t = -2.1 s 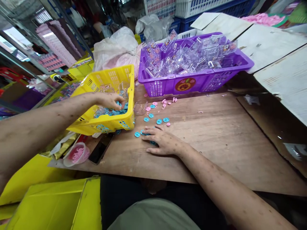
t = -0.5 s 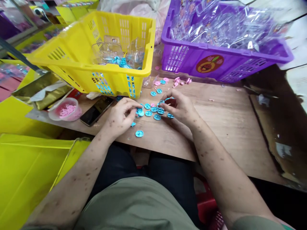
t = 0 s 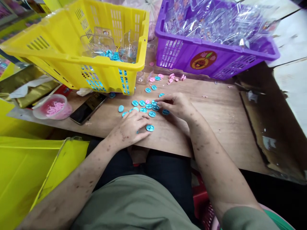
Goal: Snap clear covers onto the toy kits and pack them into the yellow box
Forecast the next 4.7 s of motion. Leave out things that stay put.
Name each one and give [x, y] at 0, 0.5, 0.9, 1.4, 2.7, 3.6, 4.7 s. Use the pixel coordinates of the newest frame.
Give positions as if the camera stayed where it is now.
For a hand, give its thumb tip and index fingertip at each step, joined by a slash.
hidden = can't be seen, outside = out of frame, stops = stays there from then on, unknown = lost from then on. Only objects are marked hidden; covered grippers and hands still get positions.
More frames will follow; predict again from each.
left hand: [149, 130]/[150, 126] [134, 134]/[136, 134] [136, 116]/[139, 112] [139, 118]/[142, 115] [148, 105]/[150, 104] [147, 104]/[147, 104] [130, 112]/[131, 104]
right hand: [155, 104]/[153, 103] [155, 106]/[153, 105] [156, 108]/[151, 103] [156, 107]/[152, 105] [159, 107]/[155, 104] [159, 107]/[155, 104] [162, 100]/[156, 96]

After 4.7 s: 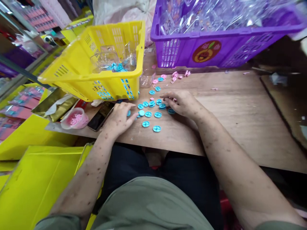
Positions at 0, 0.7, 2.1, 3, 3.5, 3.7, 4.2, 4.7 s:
handful of blue plastic discs: hidden hidden hidden hidden hidden [112, 54] [133, 115] [128, 118]
left hand: [137, 115]/[137, 108] [140, 118]/[142, 116] [147, 106]/[150, 101] [136, 90]/[138, 87] unknown
right hand: [166, 100]/[159, 97] [155, 110]/[151, 108] [178, 135]/[169, 118] [167, 95]/[164, 81] [183, 83]/[178, 79] [181, 85]/[176, 85] [175, 91]/[173, 95] [170, 96]/[167, 97]

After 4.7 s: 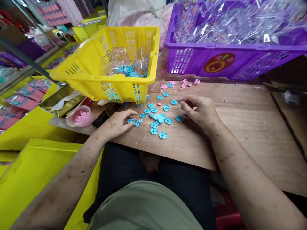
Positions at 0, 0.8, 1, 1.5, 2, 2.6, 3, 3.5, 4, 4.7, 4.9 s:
handful of blue plastic discs: [134, 121] [141, 118] [142, 119] [144, 120] [140, 123] hidden hidden hidden hidden hidden hidden
left hand: [134, 124]/[138, 117] [141, 118]/[145, 112] [141, 115]/[142, 108] [148, 124]/[150, 116] [146, 123]/[147, 120] [151, 113]/[154, 110] [159, 109]/[161, 107] [161, 109]/[163, 107] [161, 111]/[161, 112] [132, 118]/[134, 116] [139, 126]/[140, 122]
right hand: [180, 104]/[176, 104] [159, 116]/[151, 113] [161, 113]/[154, 109] [166, 107]/[164, 108] [164, 114]/[164, 112] [170, 104]/[166, 100] [168, 107]/[162, 105] [167, 107]/[164, 103] [167, 105]/[163, 103] [167, 108]/[161, 106] [167, 106]/[162, 104]

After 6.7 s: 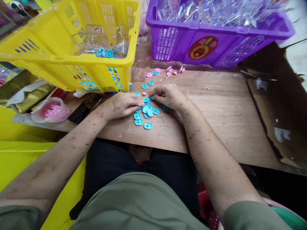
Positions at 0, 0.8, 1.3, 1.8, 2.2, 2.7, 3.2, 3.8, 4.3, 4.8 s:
small bunch of blue plastic discs: hidden hidden hidden hidden hidden [150, 97] [148, 100] [230, 136] outside hidden
left hand: [139, 107]/[143, 108] [137, 103]/[142, 101] [149, 104]/[152, 106] [150, 104]/[152, 107] [149, 104]/[152, 107] [143, 98]/[149, 98] [138, 101]/[140, 100] [114, 116]/[114, 108] [156, 95]/[153, 93] outside/[287, 218]
right hand: [152, 98]/[147, 96] [158, 86]/[153, 85] [157, 86]/[154, 86] [158, 85]/[156, 87] [155, 85]/[156, 90] [152, 98]/[146, 88] [143, 105]/[141, 99] [219, 140]/[214, 126] outside unknown

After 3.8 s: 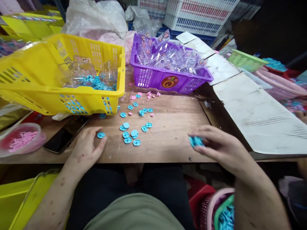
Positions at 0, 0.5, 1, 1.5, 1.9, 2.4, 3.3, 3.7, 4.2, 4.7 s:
small bunch of blue plastic discs: [196, 142] [244, 229] hidden hidden hidden hidden hidden hidden hidden hidden
handful of blue plastic discs: hidden hidden hidden hidden hidden hidden hidden hidden [147, 110] [138, 118]
left hand: [104, 136]/[103, 129] [141, 114]/[139, 112] [238, 208]/[237, 192] [124, 128]/[129, 126] [128, 120]/[132, 118] [87, 69]/[90, 71] unknown
right hand: [191, 146]/[187, 136] outside/[233, 218] unknown

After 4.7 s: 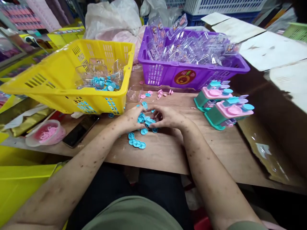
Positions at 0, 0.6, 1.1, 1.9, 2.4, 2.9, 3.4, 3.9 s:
handful of blue plastic discs: [145, 119] [139, 125] stops
right hand: [150, 125]/[145, 113] [153, 115]/[152, 108] [159, 104]/[160, 99] [154, 120]/[152, 118] [142, 133]/[138, 130] [145, 125]/[147, 120] [152, 124]/[153, 122] [149, 129]/[153, 128]

